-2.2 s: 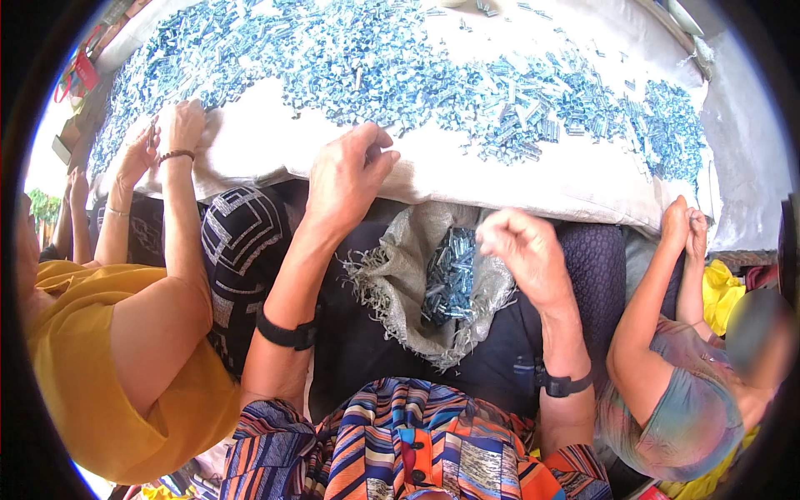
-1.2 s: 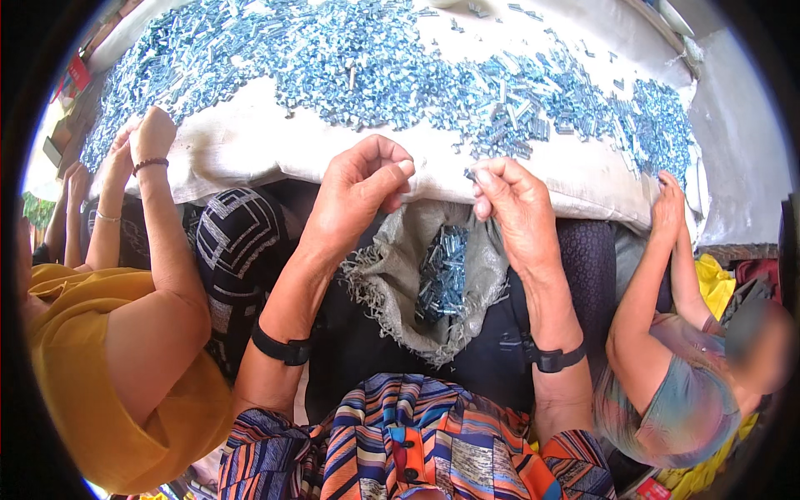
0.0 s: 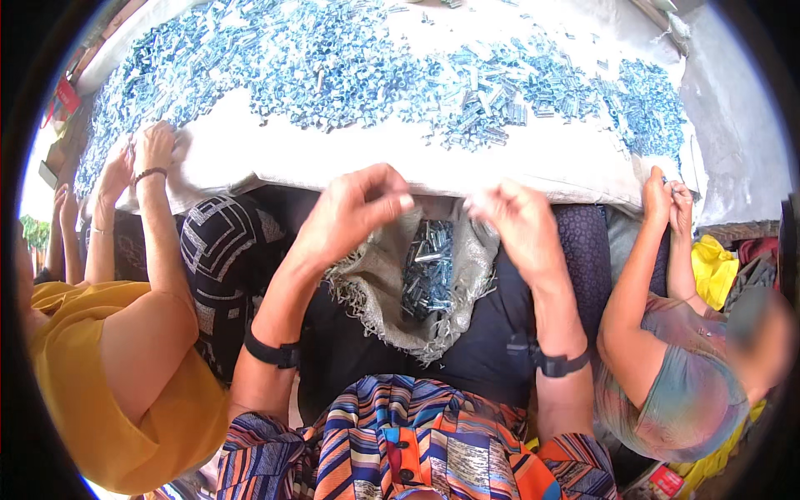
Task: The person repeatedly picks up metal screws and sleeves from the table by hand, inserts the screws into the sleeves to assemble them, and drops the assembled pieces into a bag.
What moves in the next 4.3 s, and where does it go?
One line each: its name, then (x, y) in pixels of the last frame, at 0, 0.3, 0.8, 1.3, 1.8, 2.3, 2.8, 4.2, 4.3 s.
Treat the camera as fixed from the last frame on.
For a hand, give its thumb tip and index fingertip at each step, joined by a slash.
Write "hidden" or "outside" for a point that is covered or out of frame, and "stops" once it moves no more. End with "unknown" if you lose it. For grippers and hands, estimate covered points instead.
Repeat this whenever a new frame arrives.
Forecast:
metal sleeve: hidden hidden (493, 110) (459, 181) (454, 195) (460, 234) hidden hidden hidden
small metal screw: hidden hidden (405, 130) (423, 157) (445, 193) (453, 232) hidden hidden hidden
left hand: (408, 207)/(404, 202) (428, 148)/(408, 139) (402, 139)/(399, 128) (420, 173)/(424, 166) (433, 189)/(442, 185) (448, 227)/(437, 226) (419, 184)/(414, 182) (438, 164)/(443, 161) (440, 169)/(445, 166)
right hand: (478, 198)/(477, 204) (468, 94)/(483, 84) (513, 97)/(504, 98) (470, 191)/(465, 178) (472, 197)/(467, 192) (475, 228)/(467, 228) (474, 204)/(469, 201) (477, 191)/(471, 188) (475, 193)/(468, 190)

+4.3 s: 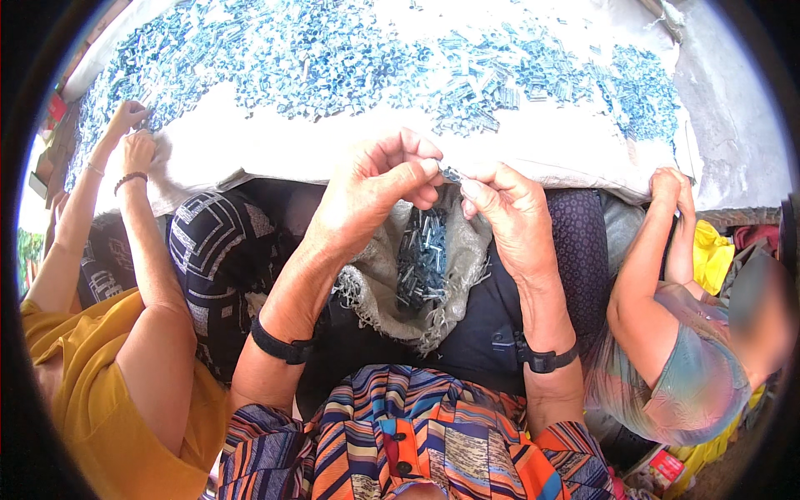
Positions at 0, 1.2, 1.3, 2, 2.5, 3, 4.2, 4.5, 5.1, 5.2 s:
metal sleeve: hidden hidden hidden (461, 150) (462, 180) (466, 216) hidden hidden hidden hidden
small metal screw: hidden hidden hidden (449, 144) (453, 174) (460, 213) hidden hidden hidden hidden
metal sleeve: hidden hidden hidden hidden hidden hidden (491, 120) (472, 159) (467, 183) (467, 194)
left hand: (431, 160)/(437, 157) (436, 114)/(440, 103) (437, 110)/(440, 100) (438, 140)/(437, 139) (442, 158)/(445, 167) (455, 208)/(456, 205) (430, 138)/(426, 134) (429, 135)/(422, 132) (449, 181)/(451, 175) (453, 195)/(447, 189)
right hand: (468, 184)/(461, 181) (471, 100)/(466, 89) (469, 99)/(465, 88) (478, 159)/(468, 153) (477, 186)/(467, 182) (480, 213)/(468, 217) (492, 129)/(496, 125) (487, 173)/(487, 167) (482, 189)/(483, 187) (484, 196)/(483, 196)

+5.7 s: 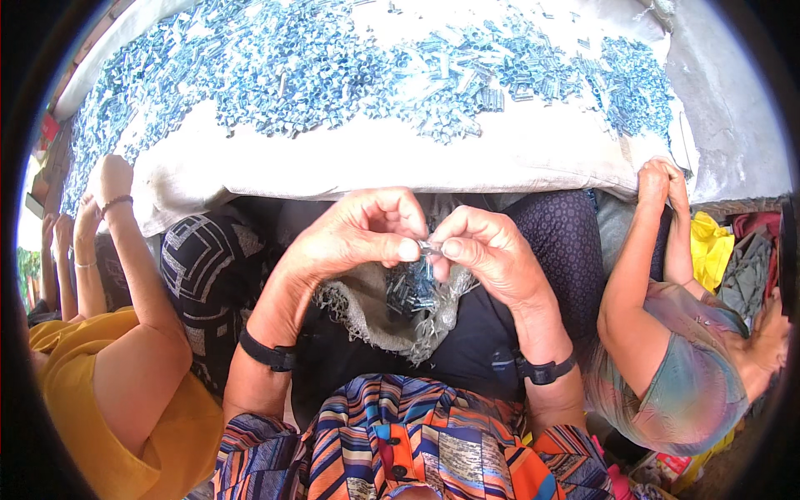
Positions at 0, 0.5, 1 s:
left hand: (415, 254)/(408, 239) (411, 134)/(402, 126) (404, 127)/(398, 122)
right hand: (448, 243)/(440, 248) (475, 116)/(477, 104) (499, 130)/(496, 121)

